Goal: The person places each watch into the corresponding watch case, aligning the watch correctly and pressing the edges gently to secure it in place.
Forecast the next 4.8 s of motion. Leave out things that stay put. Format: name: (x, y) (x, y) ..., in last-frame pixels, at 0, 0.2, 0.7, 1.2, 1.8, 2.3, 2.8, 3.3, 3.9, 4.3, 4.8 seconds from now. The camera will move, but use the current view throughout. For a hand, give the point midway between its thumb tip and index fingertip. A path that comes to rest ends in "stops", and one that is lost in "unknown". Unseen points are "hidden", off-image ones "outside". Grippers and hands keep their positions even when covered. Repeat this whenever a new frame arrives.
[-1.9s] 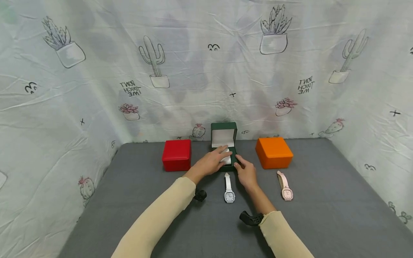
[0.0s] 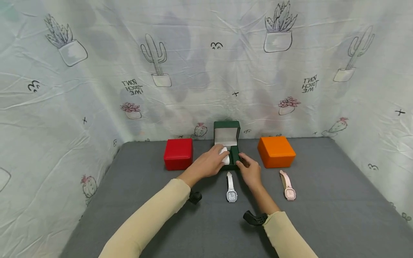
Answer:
white wristwatch: (231, 191) (231, 191) (231, 191) (230, 190) (238, 172) (240, 164) (242, 160) (240, 162) (238, 164) (242, 160) (241, 161)
white watch cushion: (225, 156) (225, 156) (225, 156) (225, 157) (224, 156) (229, 158) (233, 160) (233, 162) (232, 164) (236, 160) (235, 162)
left hand: (225, 160) (226, 160) (226, 160) (225, 160) (225, 159) (230, 159) (234, 161) (235, 163) (234, 166) (236, 162) (235, 163)
right hand: (236, 158) (237, 162) (231, 188) (230, 197) (237, 176) (241, 163) (243, 155) (241, 156) (238, 159) (243, 154) (242, 157)

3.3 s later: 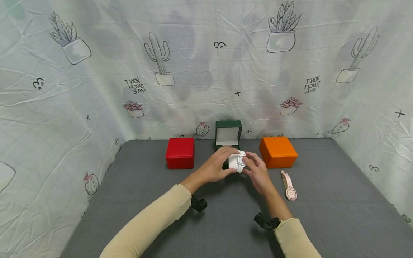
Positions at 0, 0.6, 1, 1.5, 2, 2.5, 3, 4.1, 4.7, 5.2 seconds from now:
white wristwatch: (241, 161) (240, 164) (243, 160) (242, 161) (241, 161) (239, 160) (236, 159) (233, 153) stops
white watch cushion: (234, 162) (234, 164) (238, 160) (237, 161) (237, 163) (236, 161) (234, 161) (231, 155) stops
left hand: (236, 163) (235, 165) (237, 162) (237, 163) (238, 163) (237, 163) (237, 162) (235, 154) stops
right hand: (243, 156) (240, 158) (245, 154) (244, 157) (243, 156) (242, 154) (238, 151) (232, 151) (232, 149) (236, 154)

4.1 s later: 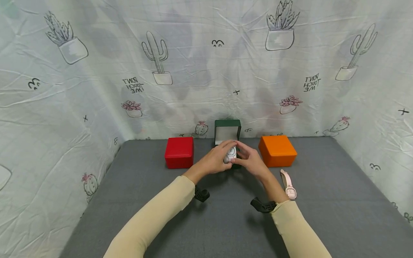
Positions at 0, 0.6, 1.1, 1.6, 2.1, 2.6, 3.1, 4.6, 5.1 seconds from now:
dark green watch box: (227, 143) (227, 143) (227, 143) (227, 143) (227, 143) (227, 143) (229, 145) (229, 152) (230, 152)
left hand: (234, 154) (233, 152) (232, 153) (231, 153) (230, 155) (228, 143) (227, 134) (229, 152) (229, 156)
right hand: (231, 150) (231, 148) (235, 154) stops

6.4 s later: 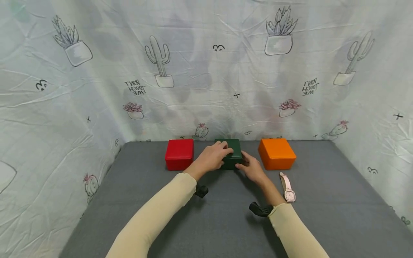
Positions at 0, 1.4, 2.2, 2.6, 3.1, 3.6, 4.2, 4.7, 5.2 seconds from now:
left hand: (228, 159) (239, 158) (257, 158) (266, 158) (275, 159) (280, 160) stops
right hand: (237, 157) (245, 152) (272, 151) (280, 154) (281, 156) stops

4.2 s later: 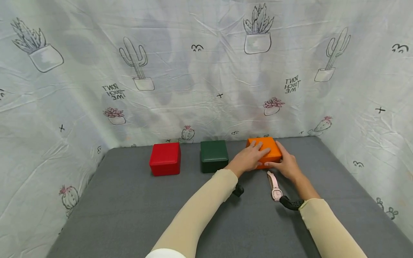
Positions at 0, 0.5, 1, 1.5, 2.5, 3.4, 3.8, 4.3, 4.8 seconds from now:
orange watch box: (265, 153) (265, 152) (265, 152) (264, 152) (266, 151) (264, 150) (264, 149) (264, 146) (261, 144)
left hand: (266, 158) (266, 156) (268, 158) (265, 158) (270, 157) (270, 152) (270, 153) (269, 147) (264, 149)

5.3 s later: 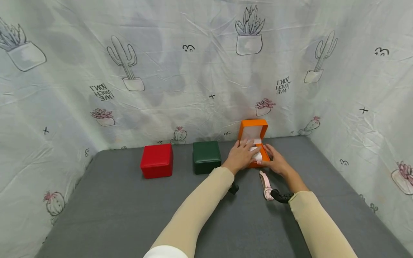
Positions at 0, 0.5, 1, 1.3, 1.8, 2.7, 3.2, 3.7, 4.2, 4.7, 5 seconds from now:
white watch cushion: (256, 154) (257, 153) (261, 149) (257, 150) (253, 154) (250, 164) (251, 171) (251, 174) (253, 173) (252, 168) (250, 166)
pink wristwatch: (267, 188) (267, 188) (267, 188) (267, 188) (267, 188) (267, 188) (268, 190) (268, 188) (268, 180) (262, 171) (259, 166)
left hand: (258, 154) (258, 155) (262, 153) (259, 155) (255, 158) (254, 168) (254, 175) (254, 179) (256, 178) (255, 173) (252, 170)
right hand: (260, 153) (260, 153) (258, 153) (259, 153) (263, 155) (268, 179) (269, 195) (267, 193) (268, 183) (262, 173) (258, 165)

